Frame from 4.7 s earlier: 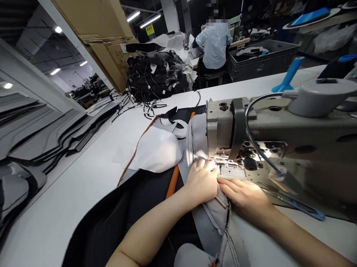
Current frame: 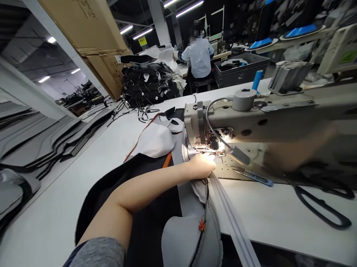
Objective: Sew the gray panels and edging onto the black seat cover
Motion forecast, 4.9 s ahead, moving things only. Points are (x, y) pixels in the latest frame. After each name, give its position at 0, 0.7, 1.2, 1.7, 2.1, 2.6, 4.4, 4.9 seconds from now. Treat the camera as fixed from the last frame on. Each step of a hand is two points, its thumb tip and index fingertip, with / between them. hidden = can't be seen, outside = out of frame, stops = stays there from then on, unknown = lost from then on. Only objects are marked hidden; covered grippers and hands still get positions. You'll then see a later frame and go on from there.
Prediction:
black and gray seat cover with orange stripe: (163, 171) (163, 166) (163, 175) (163, 186) (160, 191) (159, 176) (162, 170) (160, 173)
translucent white edging strip: (230, 215) (222, 201) (218, 202) (216, 206) (215, 205) (212, 200) (216, 193) (217, 193)
left hand: (209, 168)/(207, 170) (208, 177)/(201, 169) unknown

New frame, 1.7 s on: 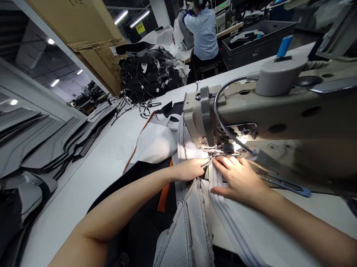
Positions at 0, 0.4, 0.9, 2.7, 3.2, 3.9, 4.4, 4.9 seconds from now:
black and gray seat cover with orange stripe: (165, 194) (162, 200) (162, 181) (165, 172) (163, 176) (158, 166) (158, 161) (160, 170)
translucent white edging strip: (230, 219) (229, 218) (225, 212) (229, 202) (231, 204) (234, 229) (229, 206) (230, 206)
left hand: (200, 172)/(217, 165) (207, 178)/(212, 168) (205, 178)/(209, 178) (202, 169)/(209, 170) (204, 172)/(205, 175) (190, 161)/(198, 159) (204, 168)/(203, 167) (211, 172)/(208, 174)
right hand: (211, 185)/(212, 162) (218, 174)/(217, 166) (218, 170)/(212, 162) (222, 167)/(219, 163) (219, 169)/(212, 163) (205, 200)/(194, 197) (228, 171)/(220, 167) (216, 170)/(210, 166)

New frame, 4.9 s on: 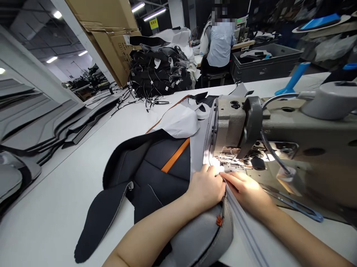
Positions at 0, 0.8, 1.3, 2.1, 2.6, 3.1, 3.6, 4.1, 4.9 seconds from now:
black and gray seat cover with orange stripe: (166, 172) (169, 166) (168, 162) (170, 157) (173, 152) (167, 160) (167, 163) (166, 160) (165, 167)
translucent white edging strip: (241, 221) (248, 227) (253, 245) (258, 250) outside (245, 215) (242, 226) (242, 223) (252, 242)
left hand: (224, 182)/(218, 183) (208, 243)/(210, 192) (199, 212)/(205, 193) (203, 200)/(208, 181) (208, 186)/(214, 179) (217, 207)/(218, 183) (222, 210)/(221, 184) (228, 199)/(220, 182) (219, 243)/(218, 235)
right hand: (227, 181)/(219, 175) (232, 194)/(224, 176) (208, 187)/(210, 193) (231, 199)/(224, 200) (206, 193)/(205, 178) (243, 246)/(246, 261) (228, 180)/(220, 173) (231, 179)/(222, 172) (224, 191)/(224, 197)

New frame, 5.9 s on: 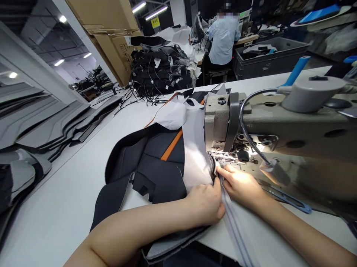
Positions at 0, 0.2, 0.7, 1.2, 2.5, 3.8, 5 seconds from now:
black and gray seat cover with orange stripe: (162, 163) (161, 163) (162, 161) (161, 161) (160, 159) (159, 169) (165, 156)
translucent white edging strip: (233, 221) (232, 223) (233, 220) (232, 219) (232, 213) (236, 217) (229, 218)
left hand: (222, 205)/(217, 178) (222, 196)/(218, 176) (219, 191)/(215, 166) (220, 182)/(212, 162) (217, 183)/(216, 173) (217, 236)/(216, 191) (209, 212)/(212, 184)

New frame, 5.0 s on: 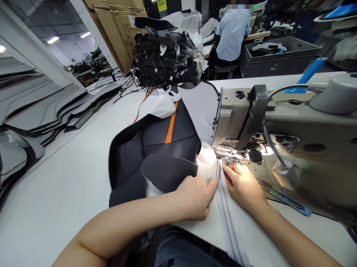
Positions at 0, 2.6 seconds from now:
black and gray seat cover with orange stripe: (166, 150) (151, 146)
translucent white edging strip: (228, 215) (196, 200)
blue thread snips: (289, 202) (240, 199)
left hand: (209, 208)/(214, 181) (189, 192)/(194, 183)
right hand: (225, 173)/(221, 166) (236, 198)/(232, 188)

